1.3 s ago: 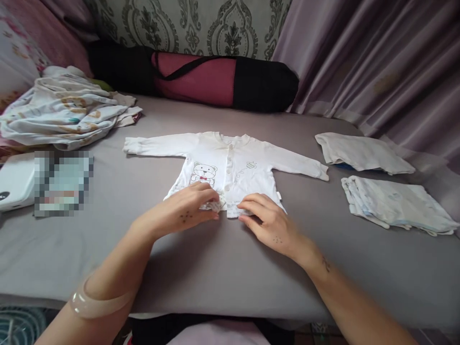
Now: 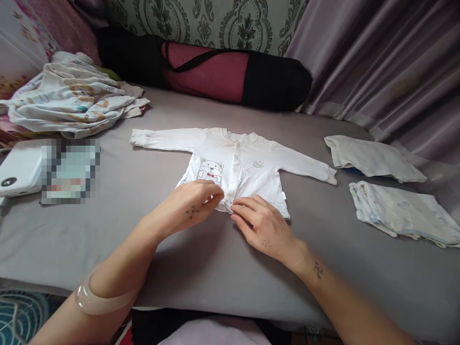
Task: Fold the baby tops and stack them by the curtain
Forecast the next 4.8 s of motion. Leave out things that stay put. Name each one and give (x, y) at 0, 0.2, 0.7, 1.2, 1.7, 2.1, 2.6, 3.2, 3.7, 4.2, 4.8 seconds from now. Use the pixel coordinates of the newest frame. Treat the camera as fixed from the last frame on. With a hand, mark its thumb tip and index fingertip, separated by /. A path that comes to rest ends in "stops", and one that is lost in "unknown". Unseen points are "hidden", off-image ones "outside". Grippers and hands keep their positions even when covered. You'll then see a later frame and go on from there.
left hand: (222, 196)/(224, 202) (234, 202)/(242, 195) (232, 204)/(237, 190) (234, 208)/(238, 191) (235, 210)/(239, 195) (234, 210)/(238, 195) (209, 172)/(216, 177) (161, 145)/(168, 150) (161, 146)/(166, 149) (167, 147)/(172, 150) (218, 194)/(214, 175)
right hand: (234, 217)/(228, 214) (236, 220)/(225, 219) (260, 204)/(257, 184) (244, 181)/(246, 164) (224, 155)/(229, 148) (210, 139)/(218, 132) (201, 149)/(208, 138) (183, 173)/(194, 154) (166, 182)/(179, 163) (158, 194)/(161, 169) (254, 192)/(259, 175)

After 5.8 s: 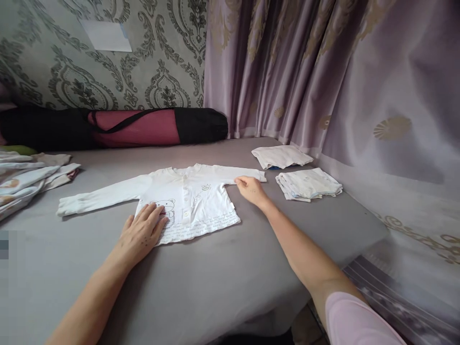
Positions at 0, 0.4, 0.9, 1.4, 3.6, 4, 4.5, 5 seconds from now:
left hand: (164, 218)/(165, 209) (163, 218)/(166, 211) (187, 187)/(191, 185) (212, 177)/(218, 170) (210, 176)/(208, 170) (171, 185)/(171, 181) (176, 190)/(173, 183) (176, 191)/(175, 184)
right hand: (237, 181)/(233, 185) (262, 173)/(259, 172) (258, 174)/(261, 172) (257, 175)/(261, 172) (210, 149)/(211, 146) (186, 158)/(187, 162) (201, 170)/(209, 162) (197, 171)/(204, 163)

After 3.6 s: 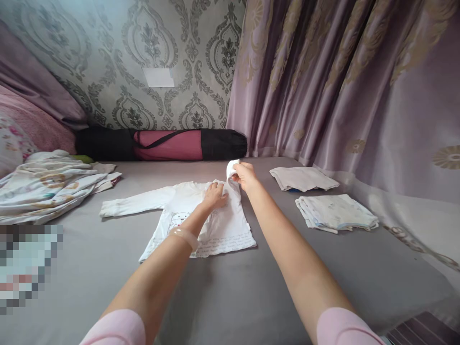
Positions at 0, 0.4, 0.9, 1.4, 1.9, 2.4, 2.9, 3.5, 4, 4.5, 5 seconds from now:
left hand: (227, 193)/(225, 187) (191, 199)/(190, 195) (195, 204)/(192, 197) (194, 204)/(194, 198) (193, 204)/(193, 198) (189, 202)/(192, 197) (186, 201)/(186, 195) (182, 199)/(182, 194) (168, 197)/(168, 193) (123, 203)/(114, 203) (122, 209)/(100, 215)
right hand: (230, 168)/(231, 166) (207, 174)/(207, 178) (219, 186)/(226, 179) (215, 187)/(222, 179) (198, 193)/(201, 186) (191, 196)/(193, 188) (200, 190)/(197, 193) (192, 196)/(194, 187) (219, 189)/(225, 182) (194, 199)/(195, 190) (183, 195)/(185, 188)

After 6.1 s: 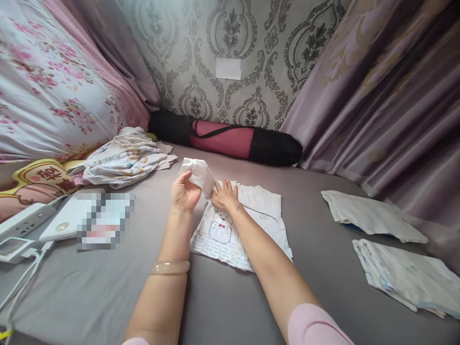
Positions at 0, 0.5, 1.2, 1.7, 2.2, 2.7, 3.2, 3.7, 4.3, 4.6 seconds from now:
left hand: (192, 172)/(191, 159) (248, 184)/(242, 174) (221, 206)/(228, 189) (221, 203)/(226, 191) unknown
right hand: (214, 191)/(217, 182) (261, 187)/(246, 193) (263, 193)/(262, 189) (244, 199)/(249, 191) (241, 197)/(246, 187) (233, 196)/(238, 188) (212, 192)/(217, 183) (229, 192)/(236, 181) (276, 212)/(275, 201) (296, 241)/(292, 233)

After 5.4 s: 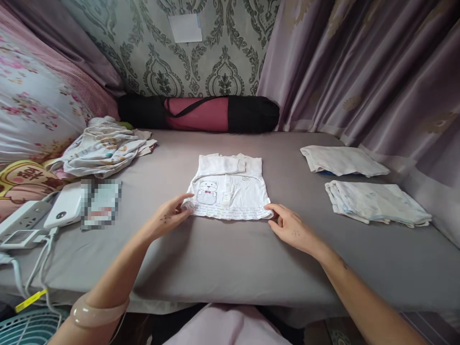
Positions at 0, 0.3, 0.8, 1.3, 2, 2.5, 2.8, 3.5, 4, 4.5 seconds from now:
white baby top with bear print: (229, 187) (229, 186) (229, 176) (230, 169) stops
left hand: (191, 210)/(193, 197) (183, 212)/(195, 202) (193, 175)/(197, 174) (202, 157)/(201, 160) (197, 155)/(193, 155) (221, 167)/(220, 160) (214, 168)/(213, 161) (208, 166)/(209, 163) stops
right hand: (271, 220)/(263, 210) (273, 213)/(263, 210) (267, 180)/(264, 179) (259, 159)/(259, 161) (265, 159)/(264, 162) (226, 170)/(225, 161) (238, 167)/(235, 160) (269, 182)/(266, 181) (267, 181)/(264, 182) (272, 179)/(269, 181)

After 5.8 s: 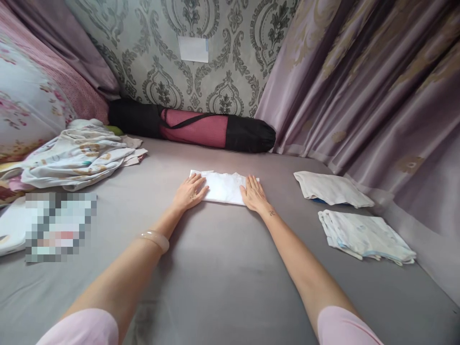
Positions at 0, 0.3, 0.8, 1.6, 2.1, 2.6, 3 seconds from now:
left hand: (207, 188)/(206, 180) (206, 187)/(205, 181) (204, 186)/(205, 180) (187, 178)/(193, 172) (183, 173)/(189, 170) (180, 171)/(188, 170) (193, 176)/(197, 172)
right hand: (242, 186)/(248, 177) (243, 188)/(248, 180) (223, 187)/(223, 178) (211, 185)/(213, 176) (197, 182)/(203, 173) (185, 184)/(190, 173) (207, 180)/(211, 170)

